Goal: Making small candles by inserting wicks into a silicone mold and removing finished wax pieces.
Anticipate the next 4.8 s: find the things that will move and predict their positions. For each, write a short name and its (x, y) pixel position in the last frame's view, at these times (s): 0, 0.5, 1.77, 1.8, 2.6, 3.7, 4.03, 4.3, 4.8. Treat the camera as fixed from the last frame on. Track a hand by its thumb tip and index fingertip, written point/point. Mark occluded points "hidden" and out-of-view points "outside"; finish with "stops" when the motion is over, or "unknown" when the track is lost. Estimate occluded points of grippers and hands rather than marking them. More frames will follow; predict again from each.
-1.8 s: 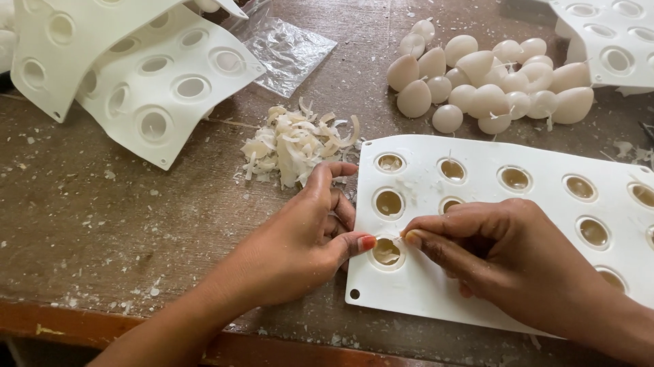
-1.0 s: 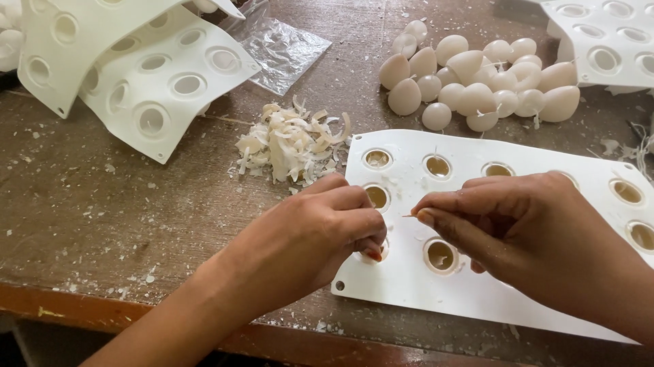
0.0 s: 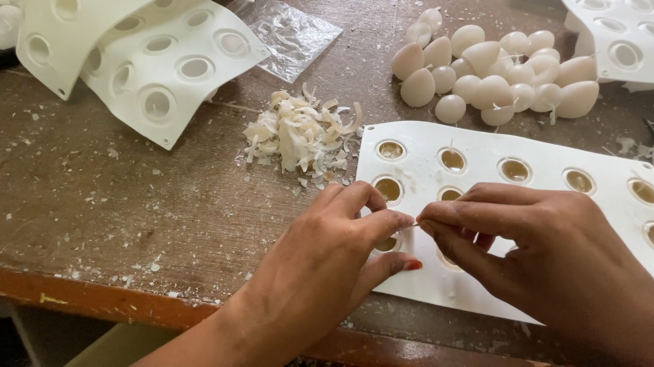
white silicone mold with wax-filled cavities: (519, 215) (519, 215) (540, 214) (537, 215) (525, 210) (535, 211) (536, 218) stops
wooden toothpick: (415, 224) (440, 233) (553, 141) (548, 142) hidden (579, 102) stops
left hand: (416, 271)/(408, 224) (375, 256)/(375, 243) (386, 172)/(361, 176) (390, 164)/(363, 173) (409, 141)/(385, 153) (375, 139)/(387, 150) (367, 150)/(382, 155) stops
right hand: (439, 241)/(425, 223) (460, 246)/(443, 225) (571, 162)/(560, 152) (561, 162)/(551, 153) (396, 168)/(414, 162) (426, 180)/(398, 154) (425, 186)/(398, 157) (417, 194)/(397, 165) (417, 190)/(404, 170)

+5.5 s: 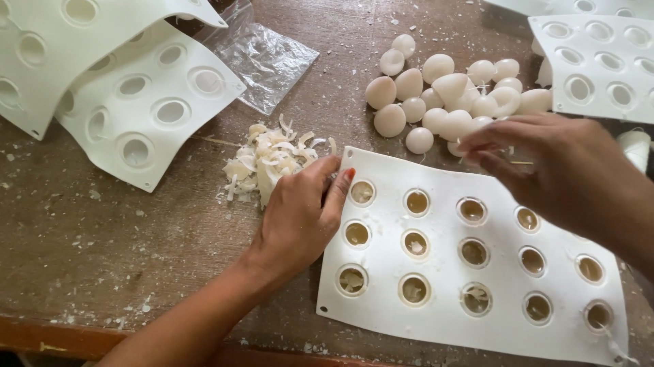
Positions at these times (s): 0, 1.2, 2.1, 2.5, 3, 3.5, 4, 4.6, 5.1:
wooden toothpick: (519, 163) (551, 197) (521, 176) (511, 179) (510, 202) (513, 197) (573, 186) (569, 186) (581, 209)
left hand: (347, 176)/(348, 181) (350, 178)/(327, 165) (466, 228)/(454, 179) (456, 225)/(457, 177) (456, 227)/(448, 180) (459, 225)/(449, 178) (475, 233)/(459, 186) (484, 246)/(468, 184) (476, 243)/(468, 184)
right hand: (473, 166)/(466, 151) (561, 211)/(557, 195) (509, 196)/(491, 181) (513, 204)/(490, 185) (523, 211)/(498, 196) (526, 213)/(505, 190) (571, 209)/(563, 187) (575, 210)/(548, 186) (573, 231)/(555, 211)

